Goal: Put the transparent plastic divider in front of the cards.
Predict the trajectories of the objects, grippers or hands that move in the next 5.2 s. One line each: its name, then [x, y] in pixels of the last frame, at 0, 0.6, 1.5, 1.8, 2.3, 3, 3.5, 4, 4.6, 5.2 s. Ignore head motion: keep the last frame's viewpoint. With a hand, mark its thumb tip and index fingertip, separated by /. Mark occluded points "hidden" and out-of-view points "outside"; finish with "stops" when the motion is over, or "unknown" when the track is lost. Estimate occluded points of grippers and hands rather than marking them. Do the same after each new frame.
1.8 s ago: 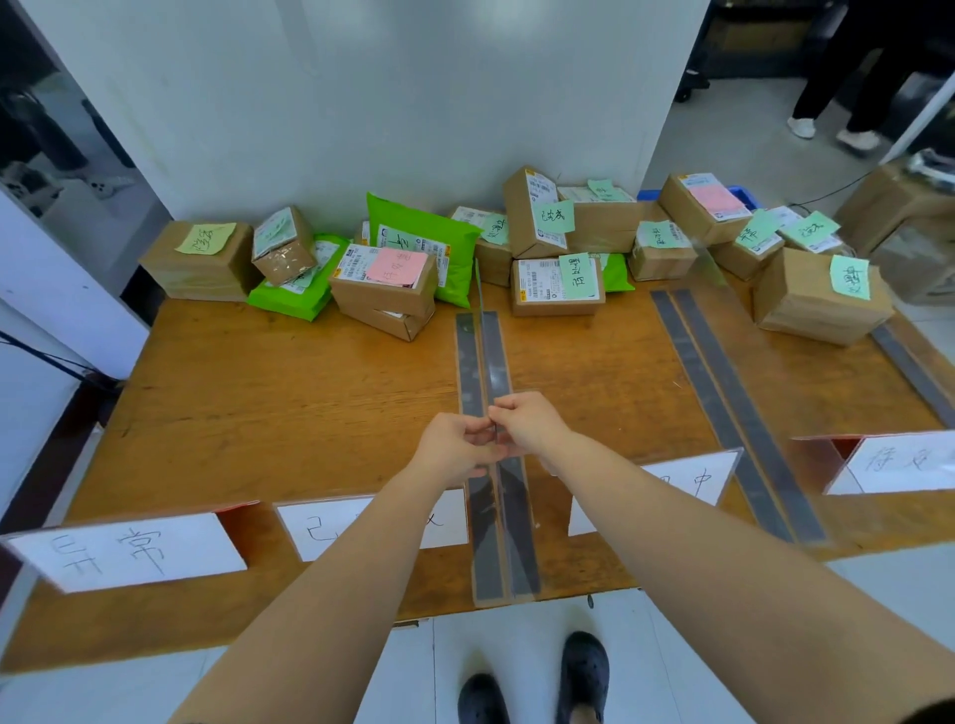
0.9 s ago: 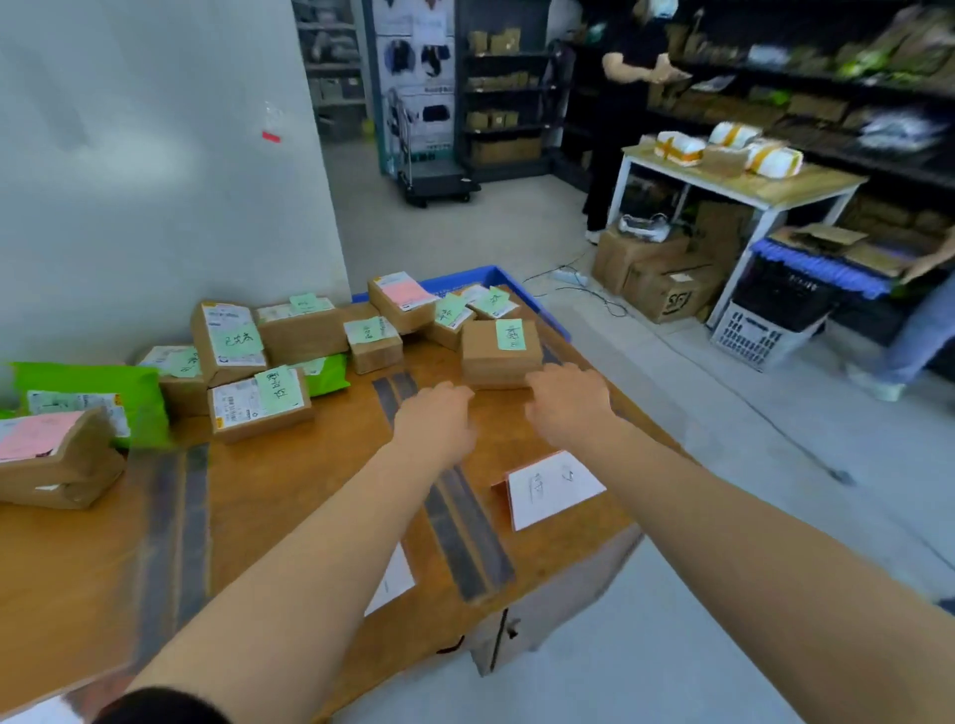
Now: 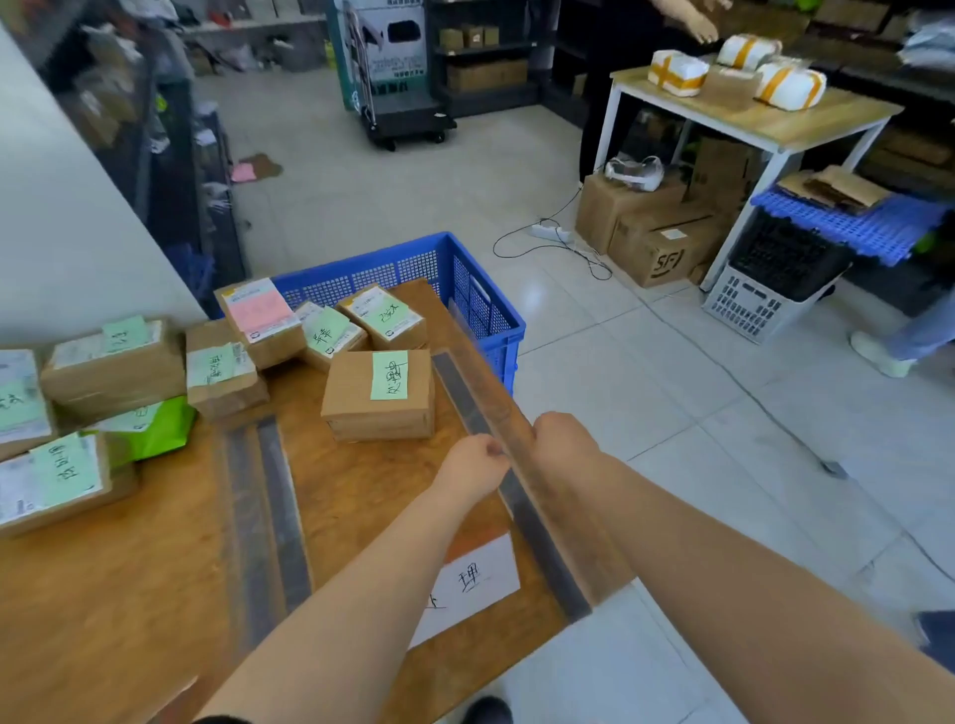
clear plastic divider with dark strip: [515, 481] [570, 432] outside hidden hidden outside outside outside outside hidden
clear plastic divider with dark strip: [521, 481] [570, 427] outside hidden outside outside outside outside outside outside
left hand: [503, 454]/[502, 455] [555, 429]/[524, 407] unknown
right hand: [525, 438]/[533, 447] [603, 360]/[620, 388] outside unknown

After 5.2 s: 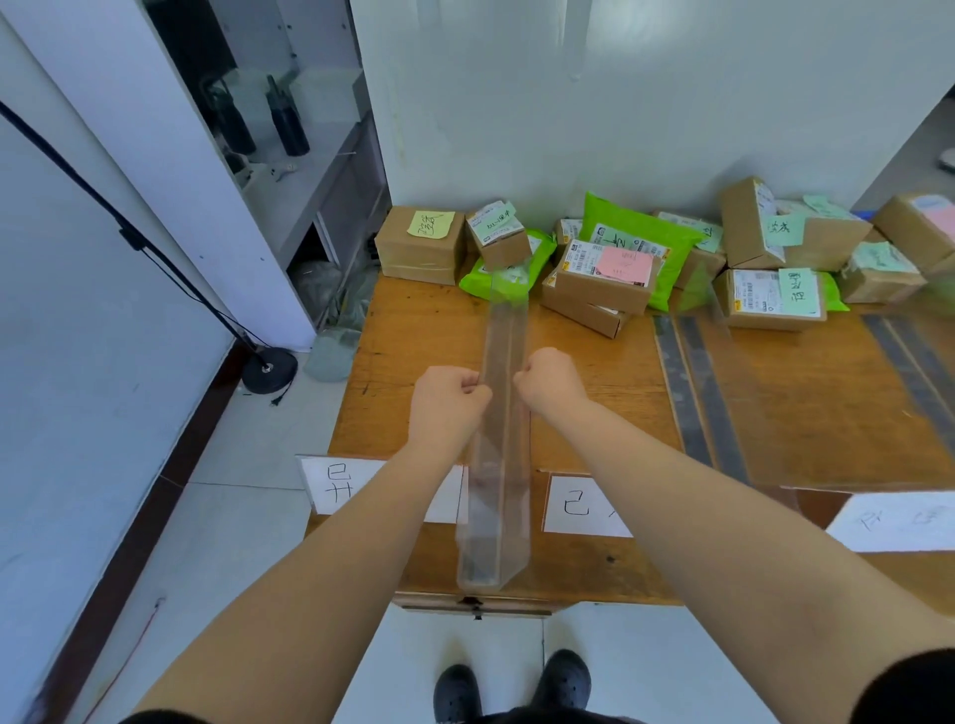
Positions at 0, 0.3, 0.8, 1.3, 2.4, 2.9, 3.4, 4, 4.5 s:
clear plastic divider with dark strip: [488, 436] [489, 398] [526, 361] [526, 446] [521, 461] [521, 461] [521, 461] [489, 448] [485, 448]
clear plastic divider with dark strip: [507, 436] [529, 395] [679, 307] [652, 300] [628, 298] [639, 263] [632, 300] [548, 410] [515, 442]
left hand: [478, 390]/[487, 406] [467, 328]/[469, 354] [478, 293]/[483, 327] [486, 384]/[493, 402] [490, 307]/[442, 251] [546, 261]/[533, 286] [577, 321]/[572, 359] [498, 432]/[505, 441] [503, 442]/[502, 425]
right hand: [522, 374]/[524, 388] [567, 330]/[558, 348] [700, 237]/[685, 239] [680, 240]/[659, 251] [664, 238]/[650, 241] [674, 176]/[742, 124] [644, 272]/[647, 271] [560, 353]/[553, 353] [505, 373]/[514, 392]

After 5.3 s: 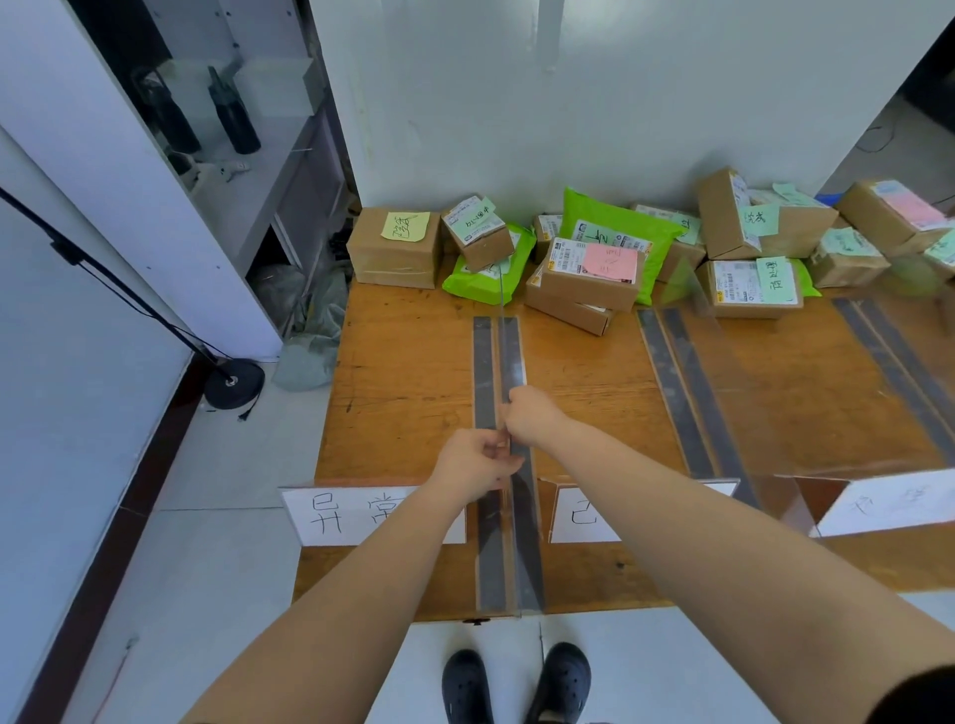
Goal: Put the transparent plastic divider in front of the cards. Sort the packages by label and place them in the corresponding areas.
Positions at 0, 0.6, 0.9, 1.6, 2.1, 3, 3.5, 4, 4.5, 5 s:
clear plastic divider with dark strip: [488, 460] [479, 417] stops
clear plastic divider with dark strip: [521, 463] [520, 460] [520, 460] [501, 416] stops
small cardboard box with pink note: [591, 270] [591, 270] [591, 270] [591, 270] [603, 263] [608, 262] [665, 349] [855, 490] outside outside
left hand: [521, 457]/[520, 443] [469, 480]/[442, 454] [474, 489]/[456, 485] [546, 330]/[541, 301] [608, 274]/[585, 278] [590, 255]/[566, 251] [649, 334]/[611, 312] [812, 443]/[782, 423] outside outside
right hand: [507, 407]/[508, 416] [502, 417]/[513, 423] [504, 427]/[512, 431] [582, 341]/[586, 316] [636, 260]/[635, 241] [620, 255]/[631, 245] [690, 340]/[708, 329] [901, 472]/[933, 483] outside outside

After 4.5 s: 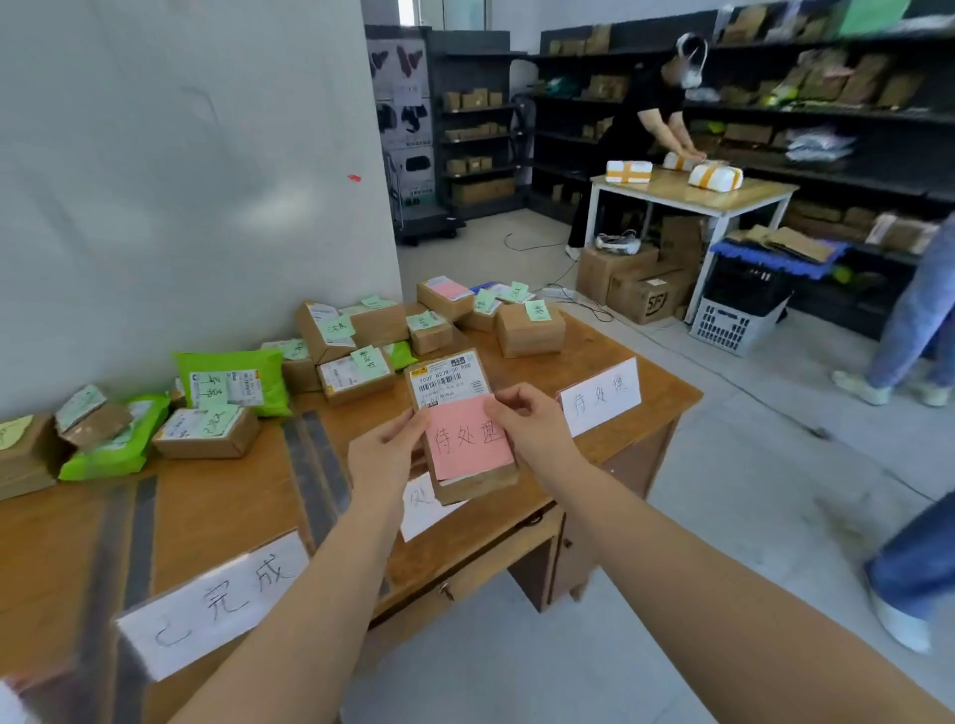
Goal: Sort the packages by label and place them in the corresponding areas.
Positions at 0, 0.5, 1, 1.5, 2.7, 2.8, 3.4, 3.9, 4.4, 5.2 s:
small cardboard box with pink note: [461, 424] [572, 351] [560, 324] [544, 362] [537, 370] stops
large plain cardboard box with green note: [530, 327] [530, 327] [530, 327] [530, 327] [530, 334] [534, 332] [516, 283] [461, 354] [402, 401] [391, 433]
left hand: [425, 408]/[421, 402] [550, 344]/[534, 332] [541, 319]/[530, 316] [532, 368]/[529, 362] [542, 324]/[533, 334] [541, 322]/[534, 330] [531, 280]/[514, 278] [486, 354]/[462, 354] [413, 403]/[385, 397] [376, 432]/[372, 432]
right hand: [482, 399]/[489, 405] [590, 336]/[589, 333] [571, 314]/[571, 312] [556, 360]/[554, 356] [540, 317]/[539, 318] [544, 316]/[542, 318] [544, 268]/[542, 267] [501, 325]/[498, 327] [442, 371]/[443, 371] [406, 411]/[415, 412]

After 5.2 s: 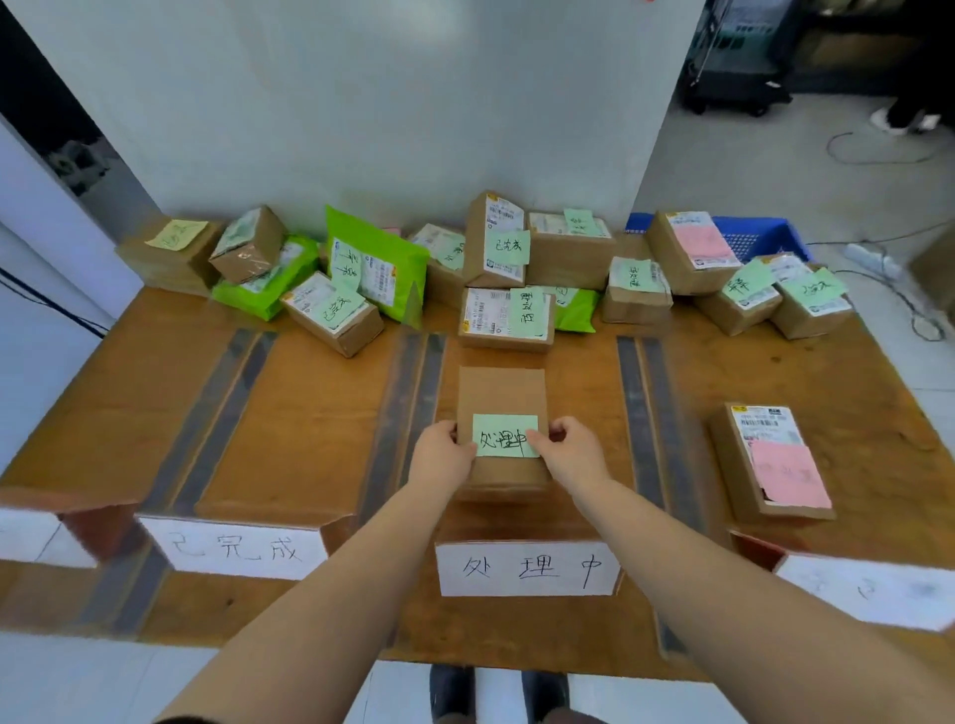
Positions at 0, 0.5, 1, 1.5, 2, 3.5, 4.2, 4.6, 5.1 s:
large plain cardboard box with green note: [503, 430] [494, 436] [452, 428] stops
cardboard box with pink note on white label: [692, 249] [692, 249] [692, 249] [692, 249] [695, 247] [861, 447] [851, 438] stops
small labelled cardboard box with green note: [807, 296] [807, 296] [807, 296] [807, 296] [807, 296] [807, 296] [809, 289] [813, 300] [926, 257]
left hand: [471, 442]/[470, 433] [470, 419]/[454, 399] [739, 368]/[714, 331] [778, 293]/[752, 272] [699, 243]/[690, 244] [851, 464]/[829, 449] [822, 308]/[793, 302] [815, 307]/[793, 303] [892, 287]/[870, 279]
right hand: [526, 430]/[540, 433] [525, 421]/[548, 414] [782, 382]/[790, 352] [801, 292]/[804, 280] [715, 244]/[719, 236] [884, 459]/[886, 439] [829, 294]/[843, 279] [827, 298]/[829, 295] [936, 267]/[952, 255]

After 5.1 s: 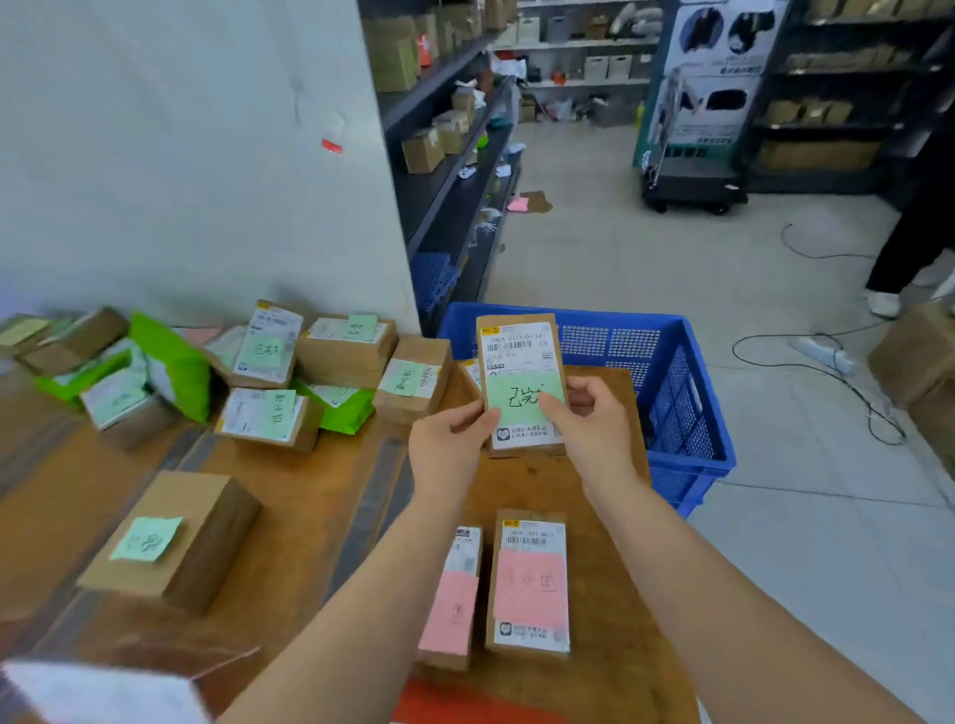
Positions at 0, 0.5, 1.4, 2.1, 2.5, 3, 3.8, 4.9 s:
small labelled cardboard box with green note: [521, 382] [85, 553] outside outside outside outside outside hidden
left hand: [493, 411]/[489, 401] [19, 642]/[24, 612] outside outside outside outside [56, 567]/[114, 524] [474, 405]/[459, 395]
right hand: [541, 391]/[557, 380] [145, 548]/[155, 538] outside outside outside outside/[18, 508] [114, 626]/[157, 566] [504, 392]/[531, 374]

